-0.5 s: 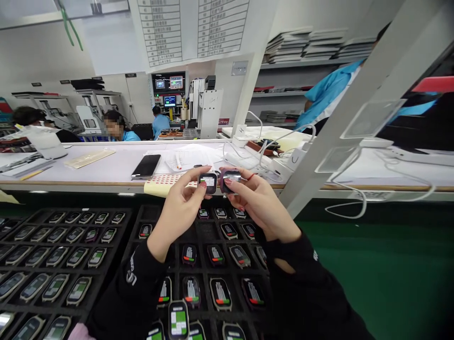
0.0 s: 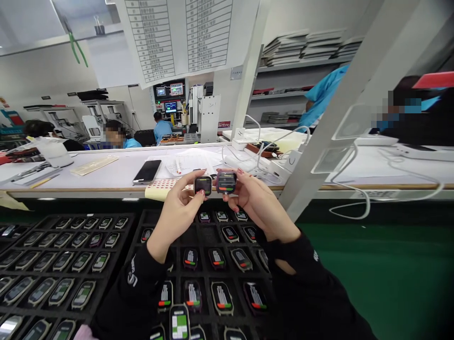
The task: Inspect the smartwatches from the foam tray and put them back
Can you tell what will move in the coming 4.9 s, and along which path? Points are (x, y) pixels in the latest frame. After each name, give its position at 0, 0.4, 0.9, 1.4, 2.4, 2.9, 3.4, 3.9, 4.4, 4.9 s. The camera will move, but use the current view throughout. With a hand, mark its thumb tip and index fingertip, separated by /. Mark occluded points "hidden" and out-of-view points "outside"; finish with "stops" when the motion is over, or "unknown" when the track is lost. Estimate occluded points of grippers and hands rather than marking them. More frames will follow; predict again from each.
light-cased smartwatch: (203, 185) (203, 184) (201, 184) (200, 183) (199, 184) (197, 188) (207, 217) (187, 235) stops
purple smartwatch: (226, 182) (226, 183) (225, 184) (224, 183) (226, 183) (225, 184) (241, 180) (226, 189) (216, 192) (197, 181)
left hand: (205, 191)/(206, 172) (206, 191)/(205, 172) (206, 192)/(205, 172) (207, 192)/(203, 171) (207, 192)/(203, 173) (205, 188)/(202, 176) (209, 230)/(208, 212) (199, 229)/(190, 206) (216, 206)/(218, 180) (202, 195)/(194, 169)
right hand: (232, 169)/(217, 170) (231, 172)/(217, 172) (230, 172)/(214, 173) (231, 172)/(215, 172) (231, 173)/(217, 173) (231, 173)/(216, 174) (247, 167)/(230, 167) (231, 175)/(217, 178) (222, 181)/(208, 181) (211, 196)/(211, 189)

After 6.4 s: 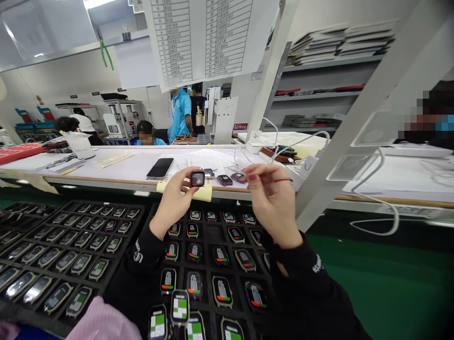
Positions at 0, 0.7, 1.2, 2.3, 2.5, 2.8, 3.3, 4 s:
purple smartwatch: (197, 178) (178, 169) (174, 167) (168, 167) (168, 167) (169, 168) (171, 168) (180, 171)
left hand: (197, 189)/(201, 171) (182, 180)/(178, 159) (180, 177)/(175, 155) (173, 176)/(168, 155) (173, 176)/(169, 156) (174, 177)/(170, 157) (176, 178)/(172, 157) (189, 180)/(182, 158)
right hand: (248, 172)/(251, 177) (205, 198)/(204, 200) (202, 200)/(200, 200) (203, 200)/(202, 201) (203, 200)/(202, 201) (203, 200)/(201, 200) (202, 200)/(201, 201) (216, 188)/(219, 186)

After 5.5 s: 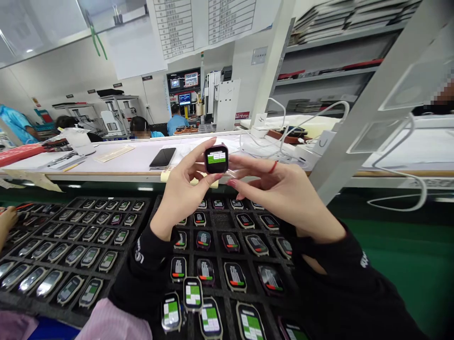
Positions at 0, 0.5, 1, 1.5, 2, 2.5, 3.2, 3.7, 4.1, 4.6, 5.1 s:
purple smartwatch: (216, 160) (214, 158) (220, 161) (223, 164) stops
left hand: (226, 174)/(219, 140) (220, 173)/(213, 139) (225, 177)/(221, 145) (226, 180)/(226, 149) (225, 179)/(227, 151) (226, 179)/(226, 150) (225, 179)/(227, 150) (225, 179)/(227, 150) (226, 179)/(227, 149) (225, 179)/(228, 150) (232, 183)/(229, 150)
right hand: (229, 183)/(223, 158) (248, 154)/(245, 168) (230, 164)/(232, 165) (223, 168)/(234, 170) (224, 167)/(237, 169) (224, 168)/(237, 170) (228, 165)/(237, 169) (226, 165)/(236, 170) (228, 164)/(235, 169) (225, 169)/(236, 169) (236, 161)/(248, 161)

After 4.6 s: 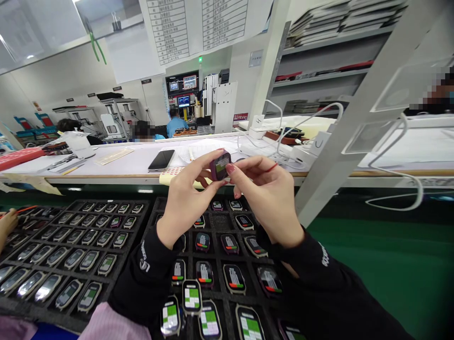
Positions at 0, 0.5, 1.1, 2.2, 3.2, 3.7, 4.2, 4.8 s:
purple smartwatch: (221, 167) (223, 168) (229, 175) (229, 176) (230, 176) (223, 173) (223, 186) (224, 220)
left hand: (222, 181)/(224, 153) (229, 185)/(225, 152) (229, 190)/(233, 154) (224, 189)/(234, 156) (225, 190)/(237, 156) (223, 186)/(226, 157) (222, 200)/(224, 180) (191, 201)/(185, 201)
right hand: (221, 171)/(232, 171) (232, 164)/(243, 163) (231, 189)/(219, 160) (221, 188)/(215, 162) (229, 178)/(215, 162) (224, 186)/(214, 161) (221, 200)/(214, 179) (224, 219)/(224, 213)

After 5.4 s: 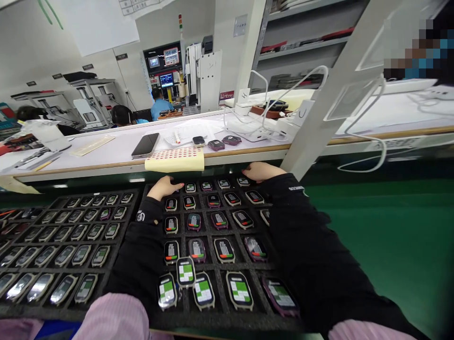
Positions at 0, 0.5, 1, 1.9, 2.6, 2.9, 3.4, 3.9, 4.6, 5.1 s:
black smartwatch: hidden (175, 182) (185, 168) (152, 154) (197, 208) (204, 211) (204, 212) (204, 214) (202, 214) hidden
silver smartwatch: (243, 180) (243, 181) (243, 180) (228, 158) (221, 204) (221, 205) (222, 207) (222, 208) (219, 209) hidden
left hand: (183, 185)/(173, 181) (179, 191)/(177, 179) (190, 190)/(193, 151) (168, 165)/(150, 138) (202, 210)/(200, 198) (204, 212)/(207, 202) (204, 214)/(207, 202) (203, 213)/(207, 203) (206, 214)/(206, 204) (193, 280)/(211, 271)
right hand: (237, 173)/(243, 177) (236, 174)/(241, 178) (237, 173)/(242, 179) (220, 139)/(218, 160) (218, 198)/(211, 195) (219, 202)/(211, 199) (217, 207)/(210, 200) (217, 210)/(210, 204) (218, 210)/(207, 196) unknown

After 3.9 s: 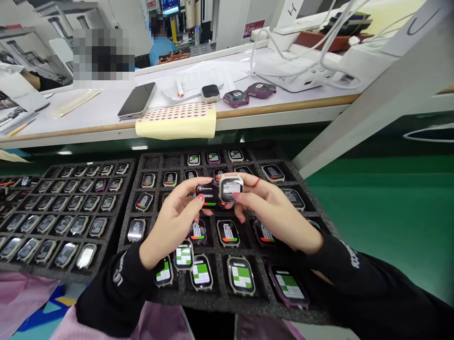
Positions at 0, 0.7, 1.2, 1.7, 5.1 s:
left hand: (205, 194)/(212, 181) (210, 197)/(210, 184) (182, 329)/(214, 301) unknown
right hand: (225, 192)/(216, 181) (226, 193)/(213, 172) unknown

